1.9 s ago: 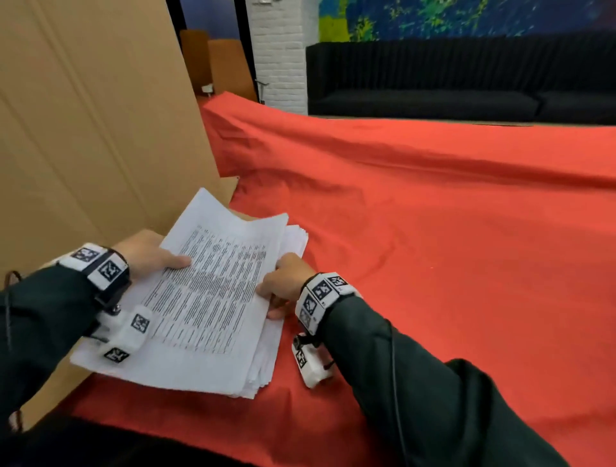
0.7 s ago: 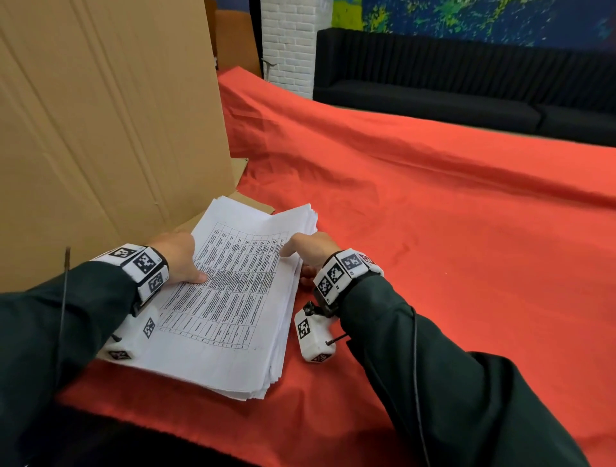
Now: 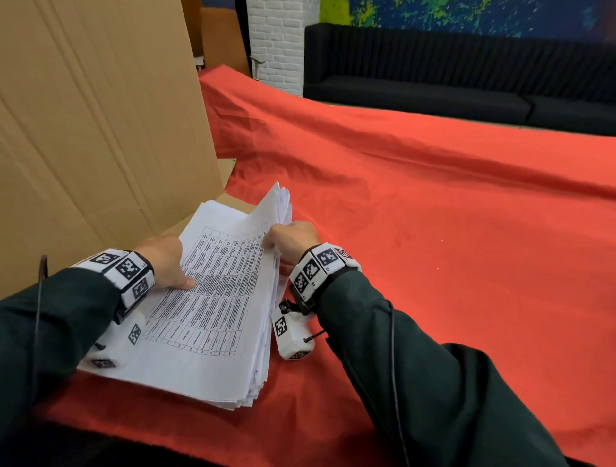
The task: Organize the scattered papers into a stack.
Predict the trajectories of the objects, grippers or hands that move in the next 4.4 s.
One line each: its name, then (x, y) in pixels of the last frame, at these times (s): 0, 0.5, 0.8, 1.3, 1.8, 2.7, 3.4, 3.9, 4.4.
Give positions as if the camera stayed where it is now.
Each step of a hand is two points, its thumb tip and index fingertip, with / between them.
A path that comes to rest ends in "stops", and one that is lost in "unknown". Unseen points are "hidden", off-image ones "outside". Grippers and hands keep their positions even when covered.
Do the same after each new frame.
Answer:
stack of printed white papers: (212, 299) (213, 298) (265, 263) (544, 146) (533, 194) (555, 209) (555, 220) outside (549, 226)
left hand: (199, 278)/(177, 259) (198, 284)/(176, 262) (243, 231)/(218, 222) (506, 123)/(502, 120) (521, 151)/(502, 146) (518, 45)/(498, 91) outside/(582, 116) (439, 201)/(403, 177) (461, 209)/(460, 189)
right hand: (257, 247)/(266, 246) (269, 248)/(298, 226) (322, 237)/(316, 222) outside outside outside (609, 164)/(606, 148) outside outside

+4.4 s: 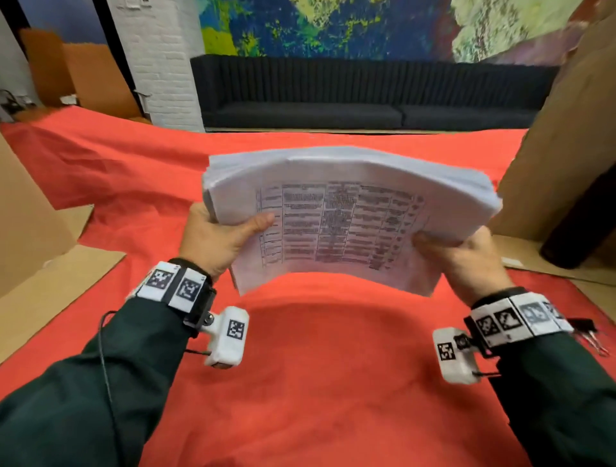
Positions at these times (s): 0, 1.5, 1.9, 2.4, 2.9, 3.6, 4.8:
stack of printed white papers: (342, 221) (338, 249) (334, 251) (341, 246) (324, 169) (331, 183) (331, 244)
left hand: (271, 221)/(264, 204) (272, 241)/(261, 222) (276, 286)/(275, 252) (266, 265)/(262, 249) (295, 189)/(282, 176) (320, 166)/(309, 158) (274, 241)/(265, 221)
right hand: (416, 239)/(421, 216) (405, 239)/(407, 215) (389, 248)/(394, 227) (403, 252)/(403, 228) (380, 242)/(383, 220) (431, 159)/(449, 129) (396, 240)/(402, 226)

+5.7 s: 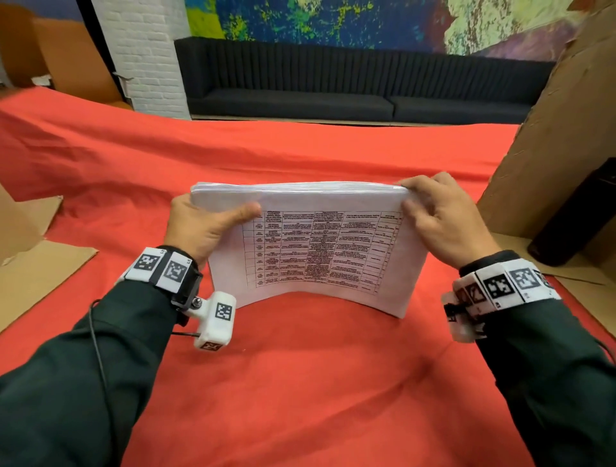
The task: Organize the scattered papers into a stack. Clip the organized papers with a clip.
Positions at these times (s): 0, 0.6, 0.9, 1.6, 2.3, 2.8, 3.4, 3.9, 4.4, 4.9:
stack of printed white papers: (318, 245) (316, 240) (311, 243) (342, 161) (322, 204) (322, 204) (322, 208) (357, 223) (336, 333) (342, 350)
left hand: (259, 208)/(245, 198) (265, 245)/(254, 221) (260, 245)/(252, 223) (304, 77)/(244, 18) (306, 177)/(287, 162) (305, 197)/(284, 189) (286, 238)/(286, 218) (269, 183)/(258, 166) (275, 337)/(280, 329) (412, 313)/(439, 263)
right hand: (403, 204)/(395, 189) (375, 245)/(376, 225) (363, 251)/(366, 226) (380, 171)/(390, 166) (360, 206)/(368, 193) (348, 207)/(356, 190) (408, 183)/(412, 158) (445, 211)/(443, 194) (410, 308)/(415, 292) (439, 315)/(423, 308)

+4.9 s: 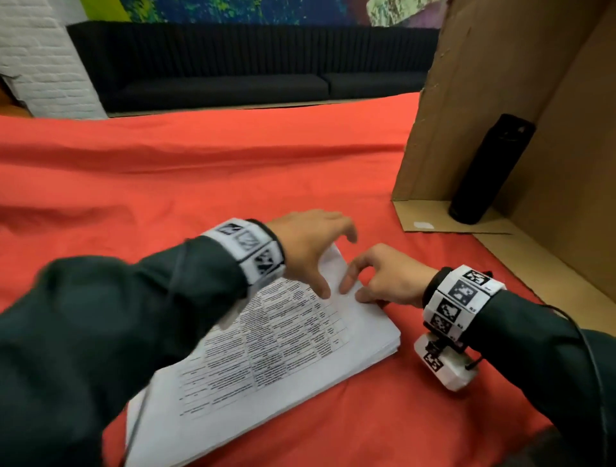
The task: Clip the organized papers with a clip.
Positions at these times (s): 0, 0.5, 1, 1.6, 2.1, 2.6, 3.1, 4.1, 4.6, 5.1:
stack of printed white papers: (265, 354) (265, 332) (256, 306) (261, 305) (259, 310) (261, 314) (261, 321) (267, 321) (276, 332) (277, 336)
black binder clip: (481, 280) (481, 280) (481, 280) (481, 280) (481, 280) (481, 280) (481, 280) (481, 280) (461, 273) (440, 267)
left hand: (330, 301)/(354, 243) (305, 266)/(295, 259) (253, 225)/(257, 227) (263, 217)/(258, 221) (263, 185)/(259, 203) (274, 196)/(261, 211) (289, 193)/(263, 217) (327, 241)/(311, 202) (319, 259)/(303, 252) (320, 259)/(305, 252)
right hand: (361, 296)/(344, 292) (355, 270)/(348, 261) (321, 244)/(316, 224) (334, 198)/(328, 216) (348, 232)/(338, 214) (336, 225)/(320, 235) (297, 234)/(313, 240) (317, 247)/(333, 256) (390, 253)/(393, 254) (449, 279)/(443, 265)

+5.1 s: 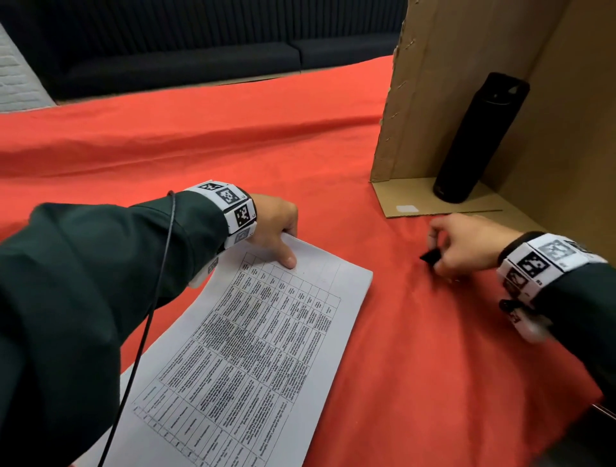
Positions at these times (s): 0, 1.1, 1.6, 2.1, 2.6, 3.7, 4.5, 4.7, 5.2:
stack of printed white papers: (250, 358) (195, 382) (188, 375) (194, 364) (206, 358) (210, 352) stops
black binder clip: (431, 257) (270, 263) (298, 248) hidden hidden (261, 243) (264, 241) (266, 239) (304, 211)
left hand: (294, 263)/(277, 256) (256, 290)/(235, 278) (258, 288)/(237, 274) (264, 283)/(242, 270) (269, 270)/(259, 249) (271, 263)/(271, 236) (273, 266)/(265, 239) (270, 253)/(271, 233) (273, 262)/(278, 191)
right hand: (442, 272)/(435, 256) (281, 282)/(250, 260) (296, 262)/(298, 252) (271, 258)/(274, 255) (289, 244)/(284, 241) (288, 254)/(289, 254) (277, 261)/(276, 238) (260, 264)/(271, 219) (314, 222)/(324, 216)

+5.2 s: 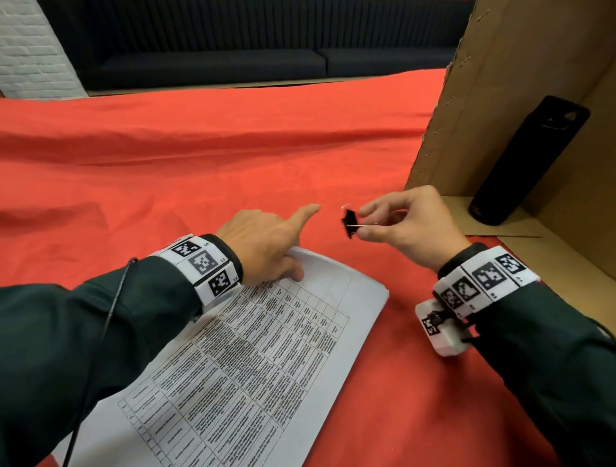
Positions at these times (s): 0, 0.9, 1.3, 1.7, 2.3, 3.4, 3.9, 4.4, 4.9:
stack of printed white papers: (243, 358) (244, 358) (244, 357) (244, 356) (244, 361) (238, 353) (247, 320) (233, 332) (234, 343)
black binder clip: (350, 223) (337, 229) (328, 245) (318, 251) (314, 253) (307, 243) (239, 205) (229, 202) (233, 207)
left hand: (308, 271)/(318, 199) (306, 271)/(296, 252) (306, 272)/(300, 249) (306, 272)/(312, 231) (307, 272)/(318, 222) (261, 238)/(257, 263) (203, 234)/(208, 243) (180, 242)/(191, 243) (156, 217)/(182, 252)
right hand: (354, 234)/(366, 229) (350, 229)/(346, 205) (332, 236)/(326, 218) (329, 243)/(329, 232) (325, 241)/(338, 213) (310, 240)/(324, 251) (291, 238)/(291, 248) (210, 180)/(227, 190) (218, 189)/(228, 194)

